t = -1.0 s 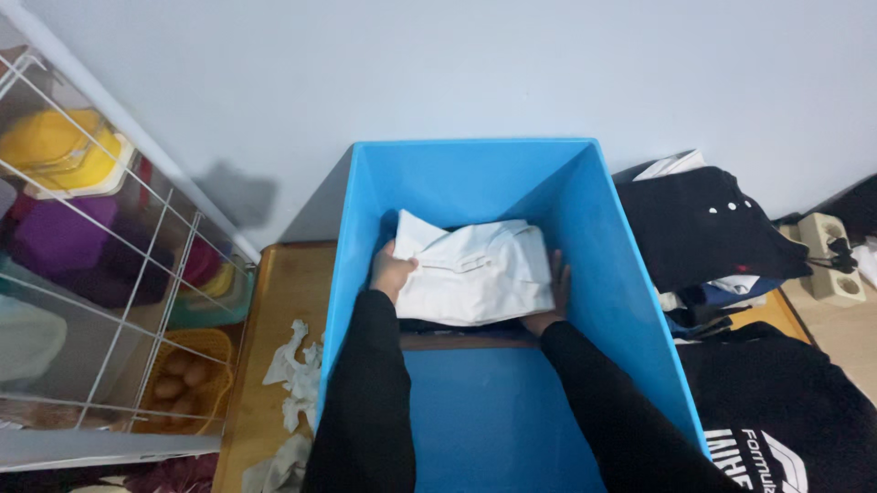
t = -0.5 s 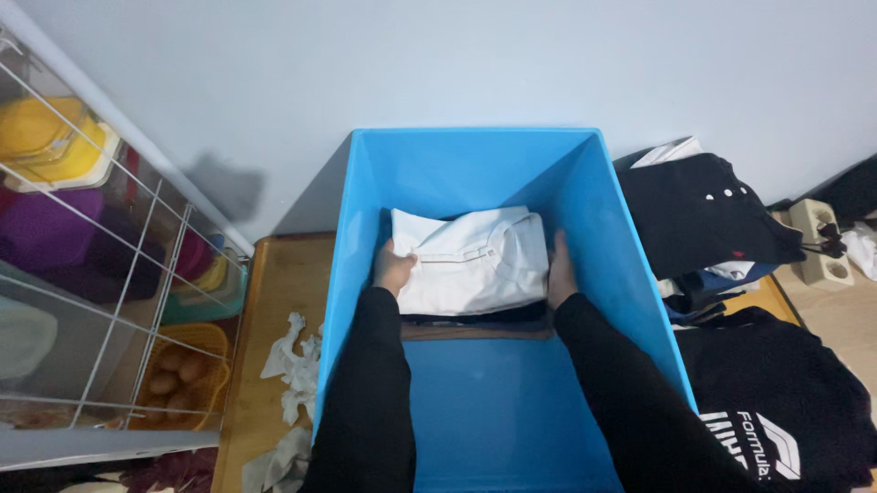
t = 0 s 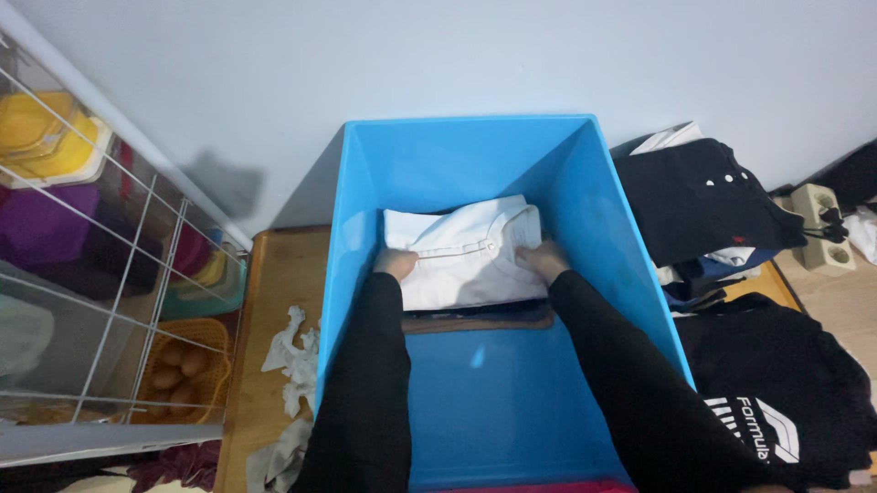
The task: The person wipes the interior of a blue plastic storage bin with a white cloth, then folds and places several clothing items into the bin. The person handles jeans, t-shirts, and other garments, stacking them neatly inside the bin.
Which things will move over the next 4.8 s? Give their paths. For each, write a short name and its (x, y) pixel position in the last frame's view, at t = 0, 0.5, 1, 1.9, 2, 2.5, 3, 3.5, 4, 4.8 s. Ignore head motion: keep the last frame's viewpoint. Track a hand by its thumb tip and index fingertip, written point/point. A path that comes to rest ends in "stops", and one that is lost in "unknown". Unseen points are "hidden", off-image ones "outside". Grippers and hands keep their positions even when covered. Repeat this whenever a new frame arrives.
white folded button shirt: (463, 255) (465, 252) (469, 253) (488, 231) (490, 228) (473, 217) (481, 316) (481, 358) (457, 380) (441, 239)
dark folded shirts: (473, 310) (473, 310) (473, 310) (440, 249) (441, 243) (464, 254) (457, 390) (422, 425) (471, 387) (471, 387)
left hand: (416, 258)/(410, 256) (413, 243)/(410, 249) (401, 240)/(400, 250) (388, 244)/(418, 255) (395, 244)/(424, 255) (452, 236)/(480, 231) (413, 257)/(422, 262) (420, 328)/(410, 323) (407, 362)/(402, 351) (432, 172)/(434, 158)
right hand: (513, 248)/(531, 239) (471, 264)/(481, 242) (417, 319)/(417, 263) (447, 253)/(445, 229) (453, 249)/(449, 227) (487, 262)/(474, 225) (474, 397)/(453, 337) (430, 416)/(424, 379) (450, 331)/(456, 325) (534, 233)/(494, 225)

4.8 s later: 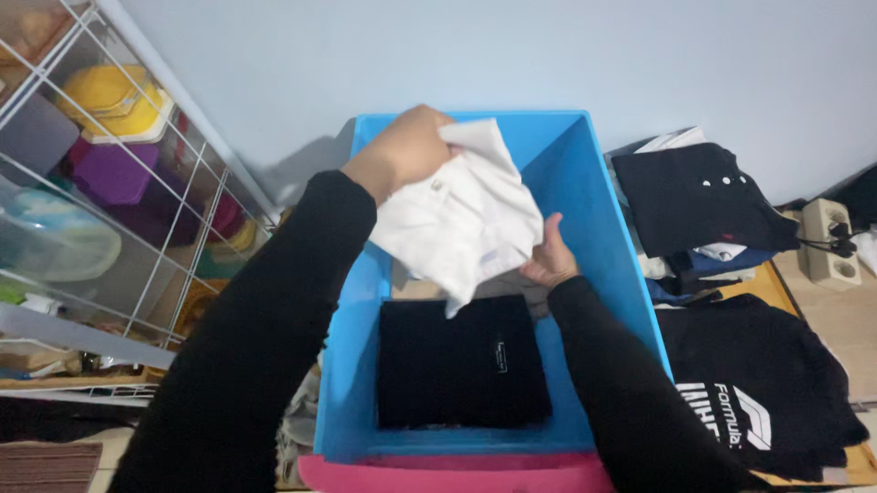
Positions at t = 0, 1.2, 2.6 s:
white folded button shirt: (459, 219) (493, 241) (479, 245)
left hand: (456, 152)/(458, 141) (433, 214)/(443, 214) (415, 267)/(413, 266)
right hand: (546, 223)/(510, 215) (464, 305)/(451, 316) (543, 240)/(544, 234)

